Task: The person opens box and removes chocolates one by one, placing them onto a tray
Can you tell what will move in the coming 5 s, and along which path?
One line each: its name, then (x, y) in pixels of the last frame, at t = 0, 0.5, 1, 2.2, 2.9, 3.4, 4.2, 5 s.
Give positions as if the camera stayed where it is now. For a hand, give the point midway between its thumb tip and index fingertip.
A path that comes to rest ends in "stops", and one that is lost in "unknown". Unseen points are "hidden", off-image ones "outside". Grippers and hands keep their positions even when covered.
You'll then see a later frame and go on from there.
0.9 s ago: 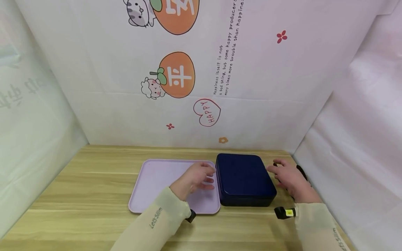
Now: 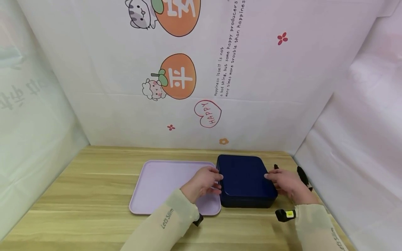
dark blue square box lid: (246, 176) (246, 176) (247, 175) (249, 182) (252, 195) (258, 207) (262, 225) (261, 233)
left hand: (226, 175) (226, 177) (227, 175) (225, 171) (228, 180) (231, 189) (234, 208) (235, 221)
right hand: (271, 173) (270, 176) (271, 173) (274, 176) (277, 184) (280, 192) (284, 208) (284, 221)

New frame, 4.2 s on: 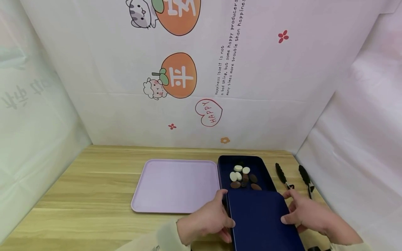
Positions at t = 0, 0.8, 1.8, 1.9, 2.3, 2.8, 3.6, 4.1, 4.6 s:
dark blue square box lid: (263, 223) (262, 232) (258, 233) stops
left hand: (235, 207) (236, 220) (234, 224) (234, 224) (235, 221) (235, 220) (235, 219) (214, 205) (173, 185)
right hand: (285, 207) (286, 219) (280, 224) (280, 224) (281, 225) (280, 223) (279, 221) (279, 221) (282, 219)

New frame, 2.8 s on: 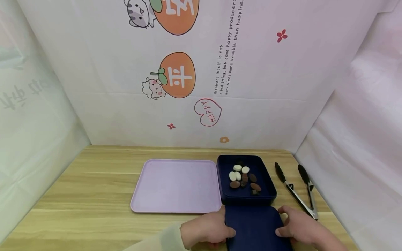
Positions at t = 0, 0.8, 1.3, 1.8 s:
left hand: (234, 220) (235, 218) (213, 205) (172, 185)

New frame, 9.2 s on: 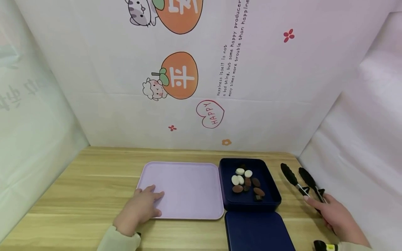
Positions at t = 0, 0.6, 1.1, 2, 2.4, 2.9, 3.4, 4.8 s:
black and steel tongs: (311, 191) (323, 182) (322, 179) (314, 180) (314, 179) (317, 178) (327, 171) (289, 184)
right hand: (320, 194) (330, 184) (324, 183) (317, 175) (317, 174) (322, 173) (330, 167) (290, 183)

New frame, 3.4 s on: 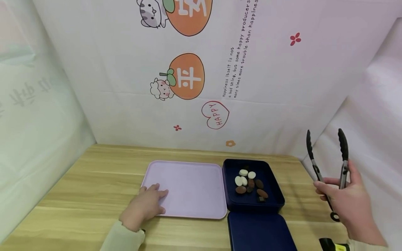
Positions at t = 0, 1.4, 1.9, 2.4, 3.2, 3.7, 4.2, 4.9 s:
black and steel tongs: (331, 174) (292, 186) (282, 189) (279, 191) (279, 189) (280, 188) (280, 185) (279, 178)
brown rectangular chocolate: (251, 183) (251, 183) (251, 183) (251, 183) (250, 181) (250, 179) (250, 173) (250, 158)
right hand: (335, 170) (294, 185) (285, 190) (283, 190) (285, 187) (286, 186) (285, 184) (282, 175)

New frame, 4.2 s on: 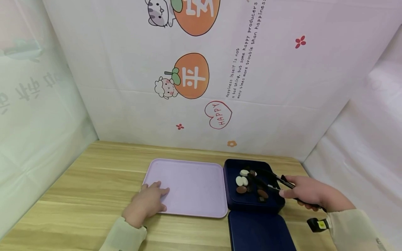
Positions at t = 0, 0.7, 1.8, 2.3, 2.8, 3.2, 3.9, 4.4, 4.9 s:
black and steel tongs: (281, 185) (280, 179) (220, 163) (194, 168) (180, 174) (177, 175) (174, 173) (183, 161) (223, 137)
brown rectangular chocolate: (252, 173) (252, 159) (195, 144) (174, 153) (161, 161) (159, 164) stops
right hand: (286, 185) (283, 176) (220, 163) (197, 168) (182, 177) (179, 178) (178, 174) (191, 162) (226, 140)

